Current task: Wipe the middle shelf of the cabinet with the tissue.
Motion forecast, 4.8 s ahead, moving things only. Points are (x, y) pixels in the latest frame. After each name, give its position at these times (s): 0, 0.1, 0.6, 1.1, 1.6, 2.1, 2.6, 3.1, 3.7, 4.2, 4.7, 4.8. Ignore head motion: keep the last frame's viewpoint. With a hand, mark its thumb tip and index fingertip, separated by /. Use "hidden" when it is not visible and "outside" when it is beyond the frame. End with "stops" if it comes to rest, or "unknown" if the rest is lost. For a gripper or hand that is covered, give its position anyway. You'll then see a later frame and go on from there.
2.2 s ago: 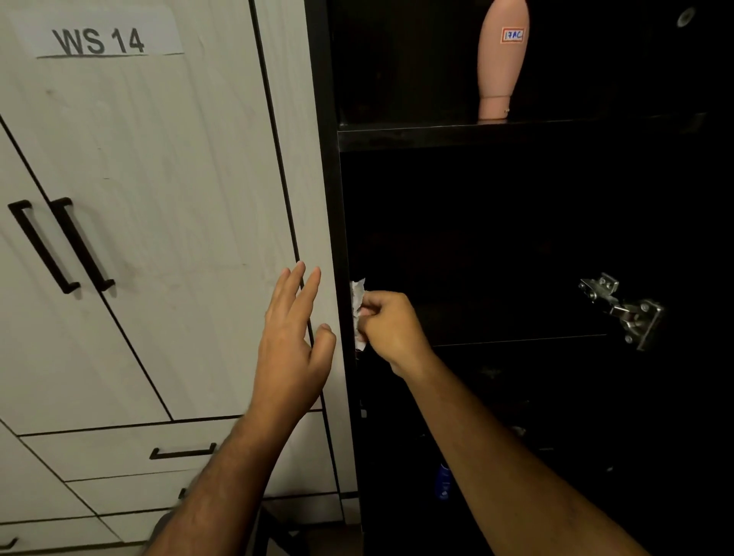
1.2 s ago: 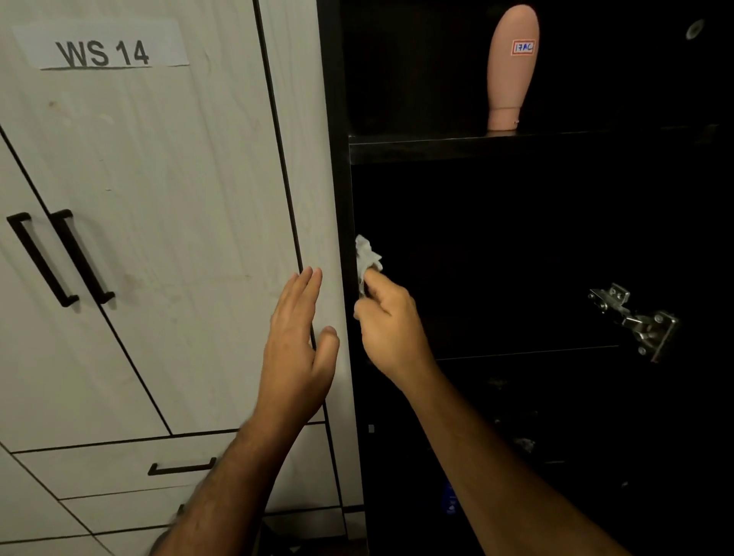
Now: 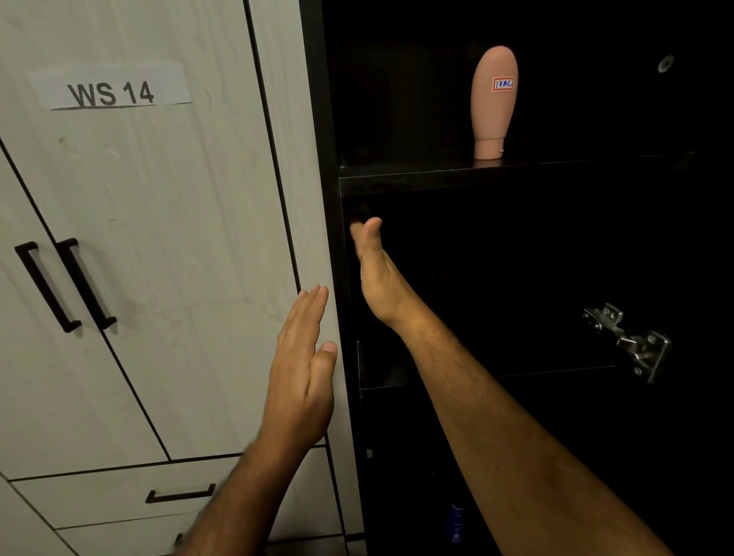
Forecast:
white tissue: (357, 240) (356, 236) (424, 309) (568, 216) (536, 286) (593, 205) (603, 260) (603, 200) (611, 227) (581, 294) (596, 388) (597, 379)
left hand: (328, 343)/(324, 288) (330, 343)/(327, 288) (351, 360)/(343, 308) (413, 361)/(408, 306) (452, 345)/(445, 292) (504, 370)/(499, 320) (495, 360)/(495, 318) (489, 355)/(493, 315) (492, 357)/(492, 317) (495, 360)/(493, 320) (484, 343)/(494, 315) (483, 340)/(494, 314)
right hand: (367, 221)/(350, 216) (370, 241)/(350, 231) (423, 310)/(416, 309) (555, 257)/(549, 236) (529, 307)/(525, 293) (619, 227)/(617, 220) (562, 320)/(594, 253) (562, 253)/(615, 185) (553, 290)/(607, 228) (525, 331)/(582, 295) (596, 396)/(589, 378) (620, 382)/(598, 373)

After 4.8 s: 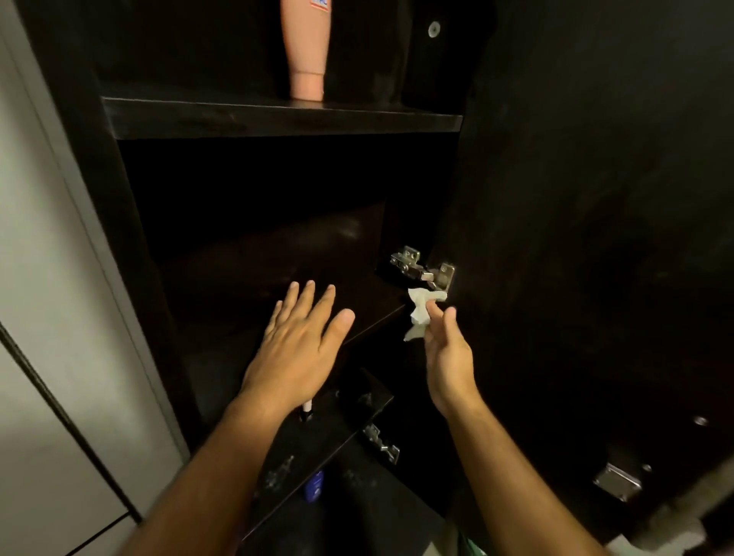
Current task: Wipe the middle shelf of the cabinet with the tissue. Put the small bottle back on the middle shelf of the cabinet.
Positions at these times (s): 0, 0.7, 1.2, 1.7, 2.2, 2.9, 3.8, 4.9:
white tissue: (421, 312) (374, 334) (291, 398) (200, 517) outside outside outside outside
left hand: (345, 312)/(333, 280) (338, 404)/(311, 355) (240, 547)/(200, 477) outside outside outside outside outside
right hand: (441, 309)/(417, 306) (381, 368)/(370, 325) (264, 467)/(286, 382) outside/(204, 484) outside outside outside outside

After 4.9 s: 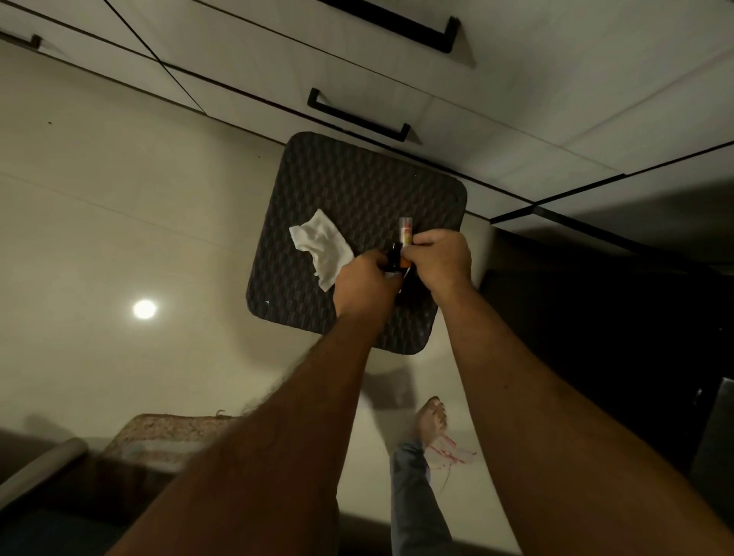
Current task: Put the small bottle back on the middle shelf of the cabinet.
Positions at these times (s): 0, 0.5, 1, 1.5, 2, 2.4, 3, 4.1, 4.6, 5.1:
black-capped bottle with blue label: (393, 264) (451, 288) hidden hidden hidden hidden hidden hidden hidden hidden
orange lip balm tube: (406, 241) (507, 265) hidden hidden hidden hidden hidden hidden hidden hidden
left hand: (396, 270)/(388, 260) (472, 312)/(446, 289) unknown
right hand: (403, 246)/(406, 237) (497, 284)/(497, 262) unknown

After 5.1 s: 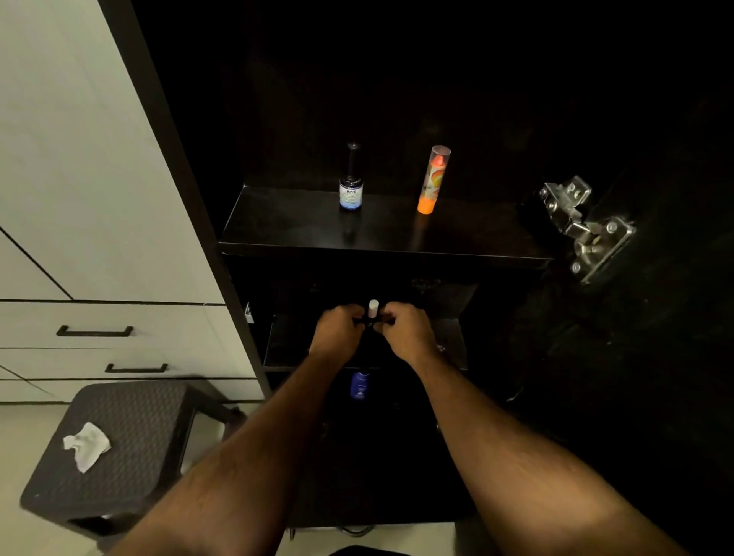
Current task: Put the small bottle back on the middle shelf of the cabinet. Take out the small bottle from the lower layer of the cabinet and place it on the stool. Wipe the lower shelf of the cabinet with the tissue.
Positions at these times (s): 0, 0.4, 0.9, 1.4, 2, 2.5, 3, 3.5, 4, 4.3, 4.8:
white tissue: (87, 445) (87, 445) (87, 445) (87, 445) (87, 445) (87, 445) (87, 445) (88, 444) (81, 451) (115, 461) (258, 474)
small white-capped nail polish bottle: (372, 315) (365, 324) (292, 415) (148, 461) (107, 430) (138, 419) stops
left hand: (359, 326)/(365, 313) (358, 336)/(355, 329) (281, 434)/(287, 429) (132, 485)/(141, 479) (89, 442)/(97, 436) (122, 429)/(132, 422) (121, 424)/(131, 418) (76, 439)/(76, 450) (74, 451)/(75, 452) (101, 467)/(107, 470) (235, 484)/(241, 481)
right hand: (378, 326)/(376, 318) (371, 336)/(371, 334) (299, 434)/(297, 426) (151, 477)/(157, 470) (104, 436)/(109, 435) (138, 422)/(138, 422) (147, 417)/(150, 415) (119, 422)/(121, 420) (130, 432)/(133, 427) (140, 437)/(143, 454) (257, 474)/(260, 457)

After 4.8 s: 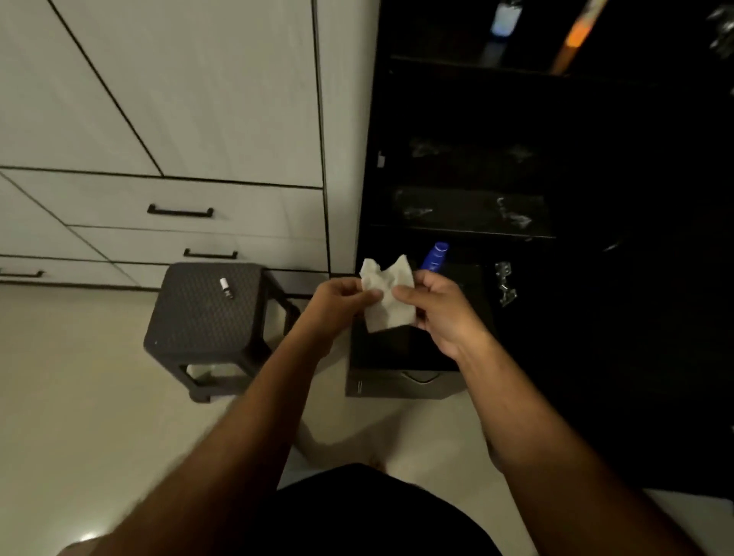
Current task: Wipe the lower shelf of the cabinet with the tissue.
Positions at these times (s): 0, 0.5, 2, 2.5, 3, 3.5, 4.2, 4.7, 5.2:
white tissue: (388, 295) (457, 274) (504, 216) (531, 208) (536, 220) (512, 213) (518, 210) (518, 216) (505, 211)
left hand: (377, 294)/(381, 294) (405, 242)/(409, 240) (455, 216)/(460, 196) (450, 213)/(456, 191) (443, 212)/(448, 188) (439, 215)/(442, 190) (417, 220)/(420, 194) (415, 229)/(419, 203) (402, 246)/(413, 219)
right hand: (394, 289)/(392, 279) (465, 267)/(469, 259) (483, 225)/(497, 209) (509, 211)/(536, 207) (500, 213)/(539, 220) (482, 218)/(504, 203) (496, 223)/(509, 203) (504, 239)/(514, 212) (492, 231)/(500, 206)

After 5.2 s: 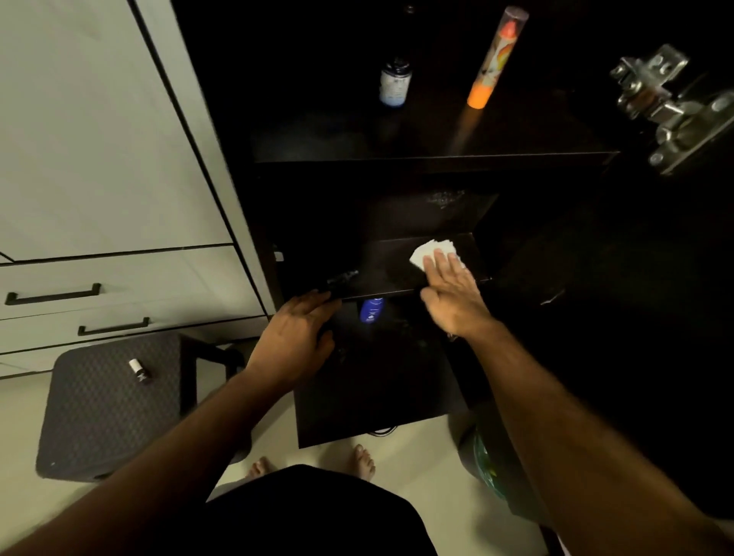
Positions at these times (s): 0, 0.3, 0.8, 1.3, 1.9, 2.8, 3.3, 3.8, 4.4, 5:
white tissue: (437, 257) (383, 256) (374, 260) (388, 262) (410, 253) (343, 272) (339, 279) (333, 258) (316, 264) (314, 274)
left hand: (329, 331)/(337, 293) (327, 344)/(330, 298) (314, 352)/(310, 304) (311, 353)/(298, 304) (286, 353)/(272, 305) (266, 336)/(263, 287) (263, 347)/(254, 296) (268, 348)/(253, 298) (251, 352)/(237, 302) (253, 350)/(236, 302)
right hand: (426, 286)/(431, 253) (365, 281)/(374, 248) (355, 287)/(364, 251) (362, 303)/(374, 257) (378, 269)/(401, 243) (343, 322)/(339, 269) (348, 352)/(335, 277) (318, 323)/(323, 249) (307, 323)/(286, 260) (308, 345)/(289, 281)

